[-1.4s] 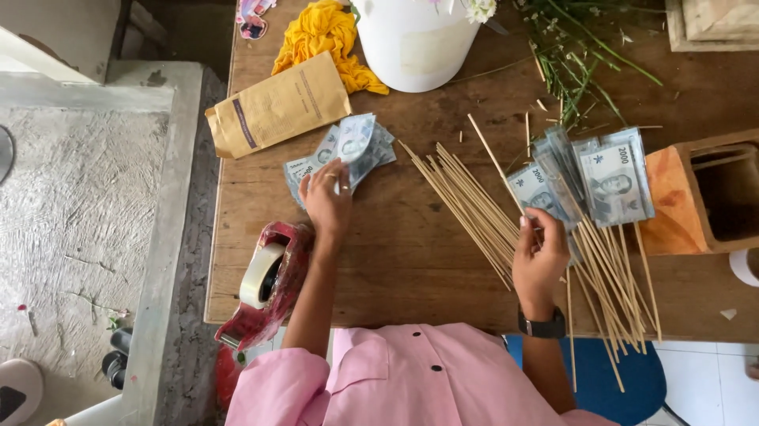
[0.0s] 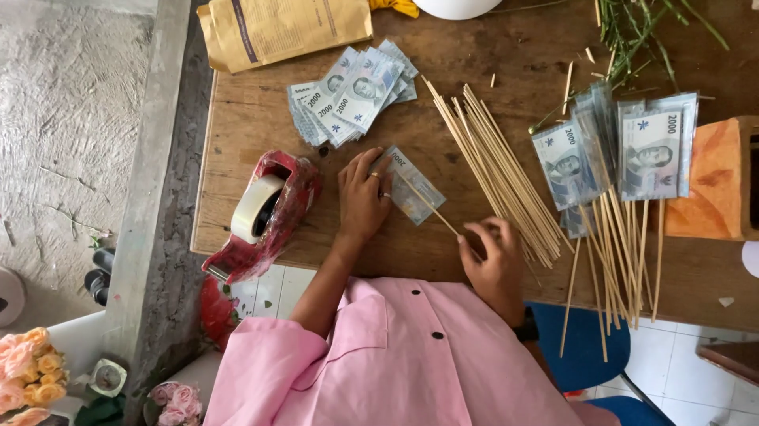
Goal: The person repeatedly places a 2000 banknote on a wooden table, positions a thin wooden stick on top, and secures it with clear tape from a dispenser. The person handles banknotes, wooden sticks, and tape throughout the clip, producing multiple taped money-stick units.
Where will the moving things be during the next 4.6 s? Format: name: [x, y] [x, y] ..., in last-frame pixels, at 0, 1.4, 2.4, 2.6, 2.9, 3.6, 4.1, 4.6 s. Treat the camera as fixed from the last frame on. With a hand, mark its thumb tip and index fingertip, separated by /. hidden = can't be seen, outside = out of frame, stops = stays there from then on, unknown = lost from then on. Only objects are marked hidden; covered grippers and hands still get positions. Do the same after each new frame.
thin wooden stick: [448, 226] [438, 214] [430, 216] [435, 220] [446, 221] [452, 224] [435, 213] [431, 210]
left hand: [389, 176]/[390, 158] [366, 183]/[358, 160] [184, 273]/[191, 265] [198, 262]/[212, 266] [395, 187]/[405, 162] [408, 176]/[414, 146] [407, 199]/[421, 184] [239, 220]/[240, 227]
right hand: [461, 237]/[468, 226] [426, 204]/[421, 197] [420, 200]/[413, 196] [425, 203]/[420, 201] [430, 203]/[424, 196] [435, 203]/[430, 201] [426, 200]/[426, 198] [422, 196]/[416, 189]

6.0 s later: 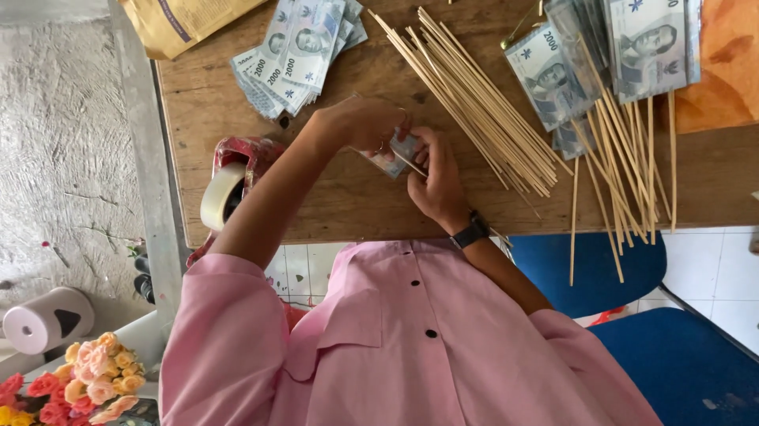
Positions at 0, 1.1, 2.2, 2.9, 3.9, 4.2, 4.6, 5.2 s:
2000 banknote in clear sleeve: [393, 151] [368, 130] [368, 130] [370, 133] [360, 144] [360, 144] [360, 144] [376, 134]
thin wooden stick: [425, 175] [414, 171] [397, 170] [416, 178] [410, 176] [411, 176] [409, 177] [419, 171]
2000 banknote in clear sleeve: [306, 47] [286, 20] [296, 23] stops
red tape dispenser: [230, 195] [230, 195] [230, 195] [230, 195] [246, 173] [233, 180] [242, 189] [242, 189]
left hand: [386, 151]/[402, 138] [275, 88]/[259, 85] [173, 272]/[181, 270] [396, 146]/[381, 139] [279, 217]/[232, 227] [213, 224]/[231, 227] [252, 276]/[255, 259] [384, 144]/[374, 115]
right hand: [421, 175]/[415, 130] [400, 154]/[398, 153] [385, 156]/[388, 158] [406, 167]/[399, 134] [402, 173]/[392, 148] [404, 172]/[393, 146] [400, 173]/[390, 147] [412, 165]/[404, 131]

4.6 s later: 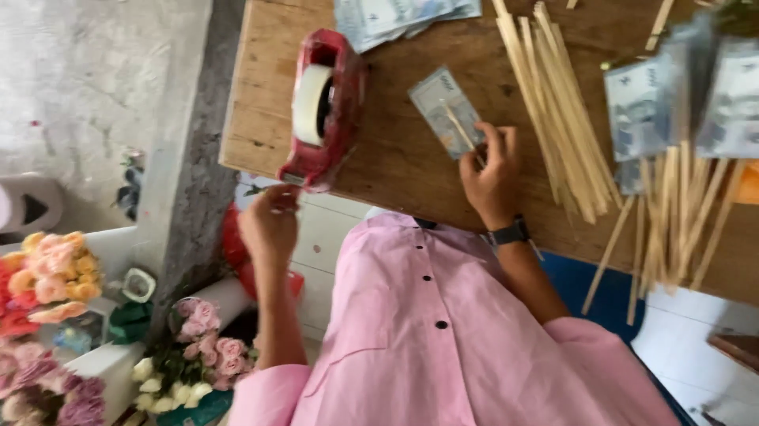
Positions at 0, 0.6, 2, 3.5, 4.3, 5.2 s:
2000 banknote in clear sleeve: [448, 112] [466, 109] [445, 113] [451, 109] [453, 119] [560, 113]
thin wooden stick: [480, 162] [516, 154] [467, 172] [480, 145] [520, 161] [633, 176]
left hand: [284, 207]/[293, 190] [465, 123]/[467, 92] [283, 143]/[290, 159] [453, 111]/[434, 106] [419, 97]/[418, 77] [496, 93]/[491, 79]
right hand: [473, 155]/[475, 126] [488, 152]/[500, 114] [469, 156]/[471, 108] [458, 153]/[459, 108] [481, 163]/[491, 163] [575, 190]/[574, 184]

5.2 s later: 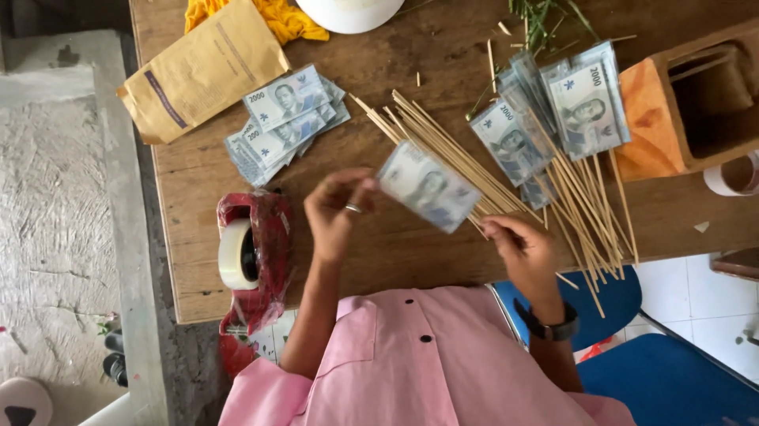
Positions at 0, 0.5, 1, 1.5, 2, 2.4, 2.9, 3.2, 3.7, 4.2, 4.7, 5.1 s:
2000 banknote in clear sleeve: [428, 187] [607, 80] stops
thin wooden stick: [495, 232] [614, 166] stops
2000 banknote in clear sleeve: [286, 98] [290, 104] [370, 162] [379, 192] [385, 190] [362, 181] [414, 184] [399, 166] stops
thin wooden stick: hidden hidden hidden [485, 158] [471, 155] [447, 187] [445, 192] [461, 217] [465, 210] [464, 211] [466, 215] [448, 209]
left hand: [376, 185]/[367, 174] [318, 130]/[295, 96] [358, 150]/[351, 156] [356, 184]/[344, 167] [364, 183]/[350, 167] [347, 204]/[333, 188] [398, 200]/[401, 172] [396, 187]/[379, 155] [395, 186]/[378, 158] [394, 185]/[376, 159] [388, 189]/[370, 159] [236, 280]/[241, 278]
right hand: [485, 227]/[483, 221] [537, 174]/[535, 164] [490, 179]/[494, 163] [493, 164]/[495, 164] [484, 177]/[487, 172] [455, 194]/[456, 190] [455, 202]/[453, 194] [460, 222]/[459, 213] [427, 189]/[425, 180] [428, 187]/[422, 183] [423, 186]/[423, 187] [412, 187]/[415, 186]

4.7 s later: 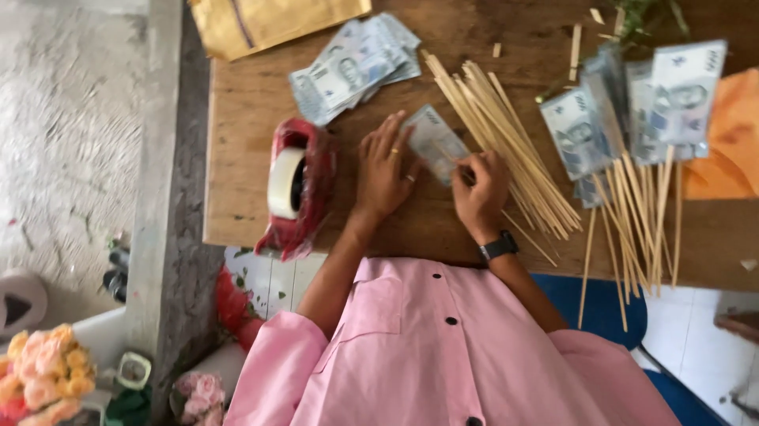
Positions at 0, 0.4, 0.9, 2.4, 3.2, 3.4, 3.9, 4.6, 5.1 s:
thin wooden stick: [495, 205] [478, 194] [479, 192] [474, 196] [482, 200] [484, 199] [486, 199] [480, 197] [474, 199]
left hand: [423, 161]/[414, 126] [256, 214]/[261, 214] [274, 211]/[285, 214] [331, 269]/[334, 264] [435, 130]/[437, 116] [431, 131]/[435, 116] [438, 133]/[421, 124] [416, 130]/[416, 126] [407, 147]/[404, 119]
right hand: [458, 167]/[458, 167] [447, 166]/[450, 164] [444, 162]/[452, 157] [439, 167]/[447, 161] [441, 163]/[453, 160] [442, 162]/[452, 159] [444, 162]/[453, 160] [439, 167]/[451, 162] [434, 171]/[445, 162]

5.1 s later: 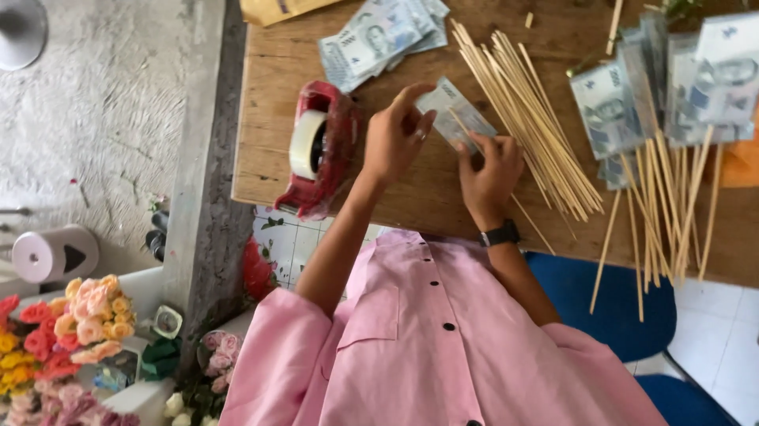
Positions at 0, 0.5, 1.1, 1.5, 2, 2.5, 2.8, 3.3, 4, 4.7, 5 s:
2000 banknote in clear sleeve: [457, 116] [457, 116] [449, 131] [459, 135] [464, 148] [461, 153] [461, 154] [458, 159] [463, 141] [470, 132] [470, 134]
thin wooden stick: [499, 179] [485, 181] [481, 182] [506, 190] [519, 198] [523, 203] [522, 204] [521, 202] [526, 190] [534, 184] [534, 184]
left hand: [431, 117]/[431, 87] [267, 169]/[289, 193] [258, 240]/[261, 240] [434, 185]/[433, 168] [465, 167]/[461, 138] [490, 173]/[481, 160] [488, 175]/[477, 168] [480, 180]/[475, 174] [348, 172]/[345, 163] [312, 194]/[320, 194] [316, 236]/[325, 235]
right hand: [459, 147]/[472, 137] [455, 155]/[464, 144] [459, 169]/[469, 150] [477, 178]/[491, 150] [494, 179]/[499, 161] [497, 186]/[508, 145] [499, 189]/[502, 165] [493, 189]/[495, 167] [495, 167]/[497, 147] [479, 161]/[505, 144] [482, 163]/[505, 147]

